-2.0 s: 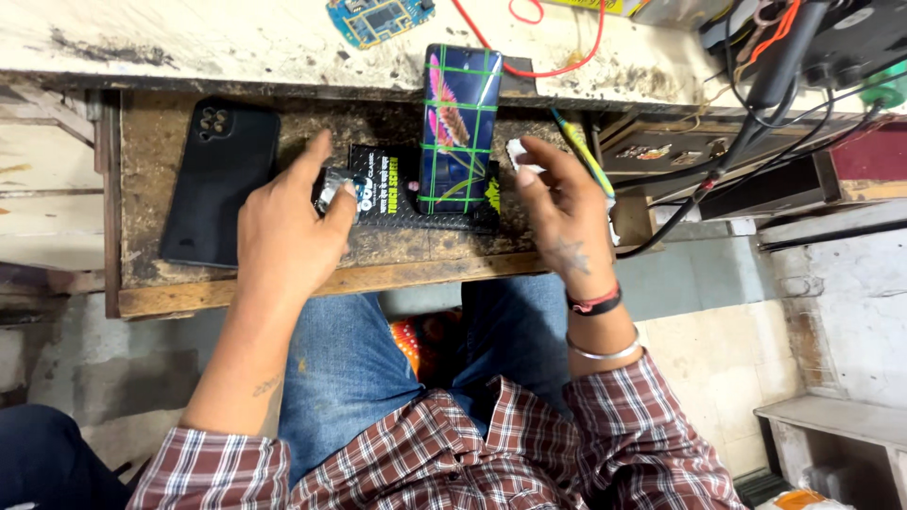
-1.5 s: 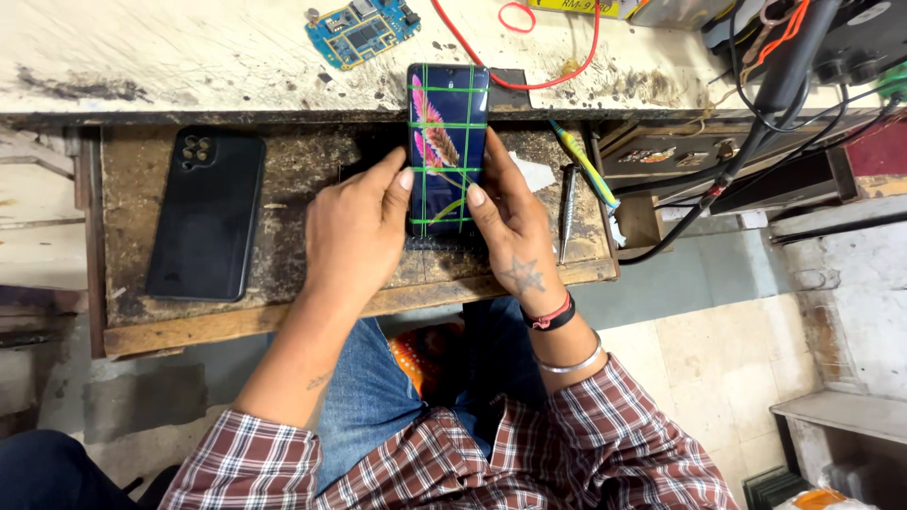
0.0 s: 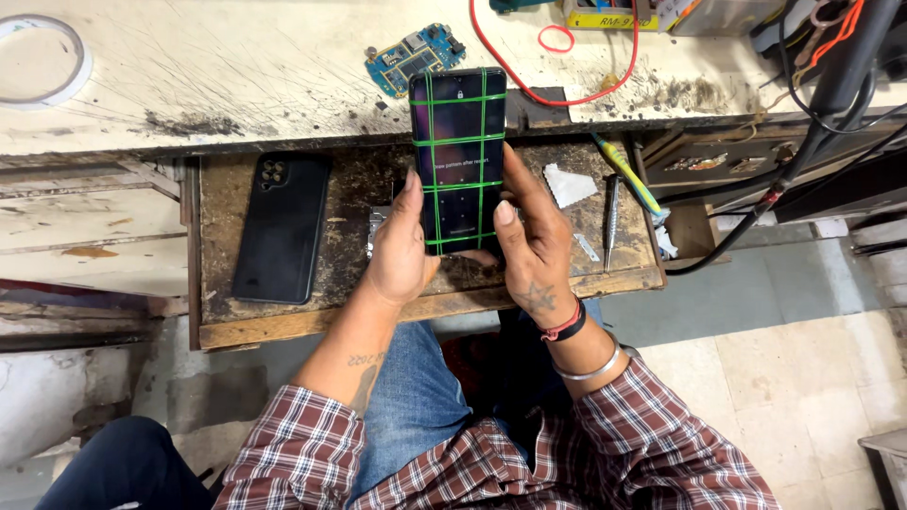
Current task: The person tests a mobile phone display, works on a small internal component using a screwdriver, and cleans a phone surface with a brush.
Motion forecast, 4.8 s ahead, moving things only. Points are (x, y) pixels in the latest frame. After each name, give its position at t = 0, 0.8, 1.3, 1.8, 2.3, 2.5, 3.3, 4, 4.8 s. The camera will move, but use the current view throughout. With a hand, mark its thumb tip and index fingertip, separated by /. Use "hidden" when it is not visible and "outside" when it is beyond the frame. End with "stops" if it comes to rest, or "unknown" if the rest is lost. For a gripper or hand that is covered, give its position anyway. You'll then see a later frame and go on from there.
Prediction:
right hand: (500, 203)/(506, 150) (456, 231)/(456, 187) (465, 233)/(455, 203) (444, 238)/(442, 194) (473, 220)/(477, 170) (490, 235)/(488, 186) (504, 227)/(520, 163) (496, 236)/(508, 162) (483, 229)/(506, 158)

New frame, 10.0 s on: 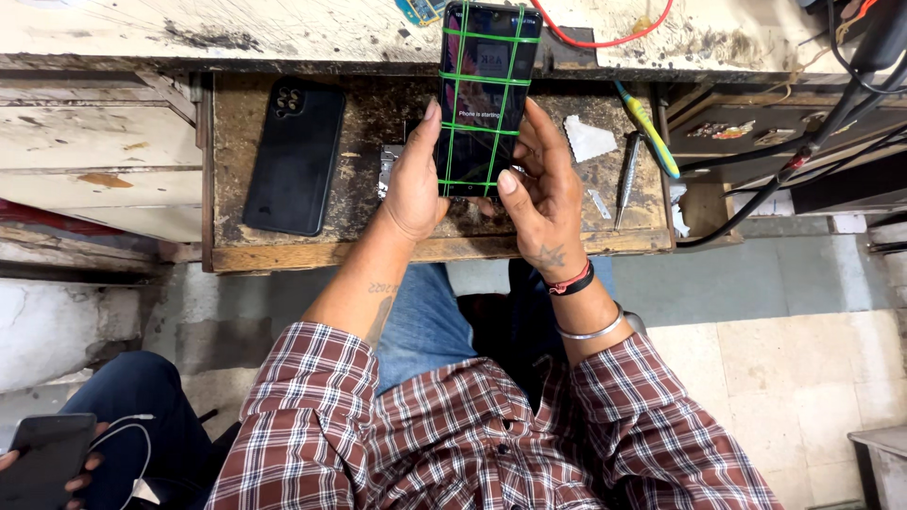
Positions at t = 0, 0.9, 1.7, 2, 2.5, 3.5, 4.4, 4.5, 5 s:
left hand: (428, 105)/(500, 108) (430, 105)/(502, 111) (430, 103)/(501, 110) (428, 102)/(500, 110) (431, 103)/(500, 107) (441, 79)/(512, 89) (434, 67)/(493, 82) (434, 68)/(495, 83) (439, 70)/(510, 86)
right hand: (503, 175)/(530, 102) (505, 173)/(532, 103) (504, 172)/(531, 103) (504, 173)/(532, 104) (504, 174)/(531, 102) (518, 160)/(552, 79) (511, 145)/(549, 63) (508, 144)/(547, 63) (515, 151)/(553, 67)

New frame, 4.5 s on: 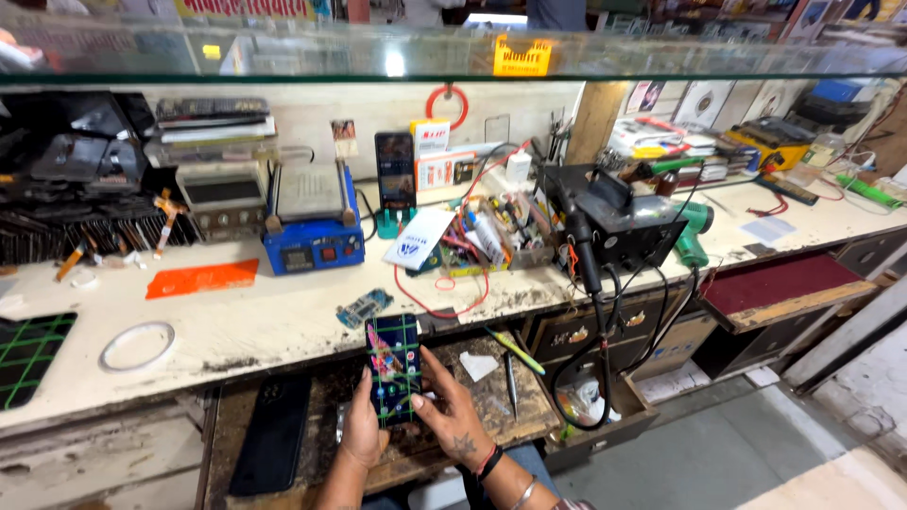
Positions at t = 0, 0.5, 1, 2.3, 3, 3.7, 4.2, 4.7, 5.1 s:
smartphone with green rubber bands: (395, 368) (396, 367) (398, 372) (396, 371) (400, 374) (400, 374) (400, 376) (394, 381) (262, 483)
left hand: (364, 369)/(404, 365) (365, 369)/(411, 364) (367, 374)/(416, 367) (365, 383)/(414, 371) (368, 383)/(418, 370) (368, 384)/(417, 369) (369, 385)/(422, 378) (365, 391)/(417, 384) outside/(284, 481)
right hand: (412, 396)/(423, 346) (416, 399)/(426, 348) (419, 403)/(429, 353) (421, 408)/(426, 360) (439, 366)/(417, 367) (447, 363)/(415, 370) (446, 368)/(417, 376) (441, 386)/(413, 380) (431, 396)/(415, 387)

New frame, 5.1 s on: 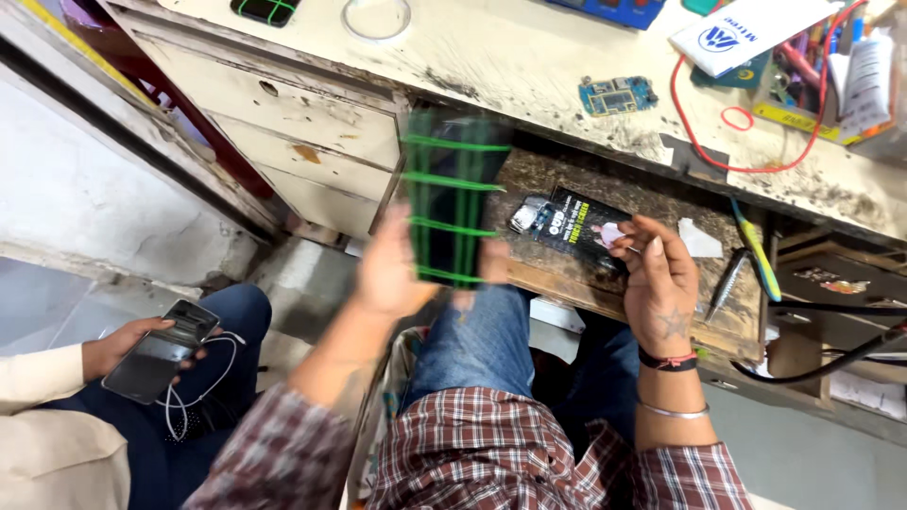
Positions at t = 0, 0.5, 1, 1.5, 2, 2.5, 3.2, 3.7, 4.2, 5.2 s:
smartphone with green rubber bands: (453, 198) (212, 302) (197, 312) (194, 311) (224, 323) (216, 320) (155, 327) (154, 357) stops
left hand: (393, 203)/(475, 213) (163, 320)/(219, 286) (138, 319)/(215, 321) (169, 310)/(254, 323) (201, 354)/(243, 343) (191, 335)/(244, 346) (162, 362)/(196, 332) (343, 353)/(348, 333) (373, 363)/(355, 330) (374, 361)/(356, 329)
right hand: (654, 242)/(638, 218) (643, 226)/(628, 205) (651, 222)/(636, 202) (643, 240)/(632, 223) (630, 217)/(619, 214) (626, 223)/(616, 219) (626, 226)/(614, 219) (624, 220)/(612, 211) (625, 220)/(612, 210) (635, 220)/(622, 221)

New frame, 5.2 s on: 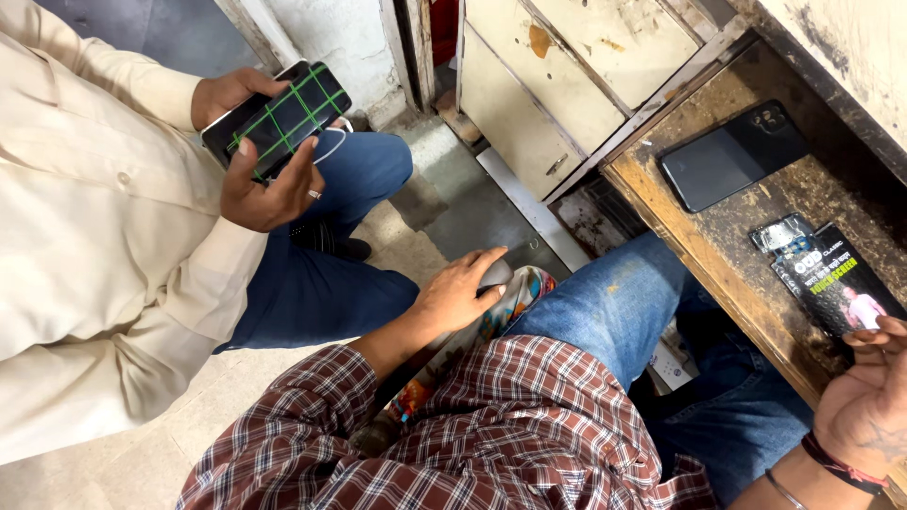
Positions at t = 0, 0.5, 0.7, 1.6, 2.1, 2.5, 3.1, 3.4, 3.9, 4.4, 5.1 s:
left hand: (500, 290)/(501, 249) (499, 290)/(499, 246) (500, 288)/(500, 245) (499, 288)/(499, 245) (498, 291)/(496, 247) (496, 294)/(497, 251) (521, 274)/(497, 220) (545, 242)/(518, 218) (576, 214)/(550, 208) (569, 197)/(544, 202) (808, 315)/(856, 265)
right hand: (902, 361)/(877, 347) (899, 363)/(872, 349) (896, 362)/(871, 347) (890, 361)/(865, 345) (865, 345)/(829, 336) (890, 358)/(881, 341) outside outside outside/(817, 508) outside outside

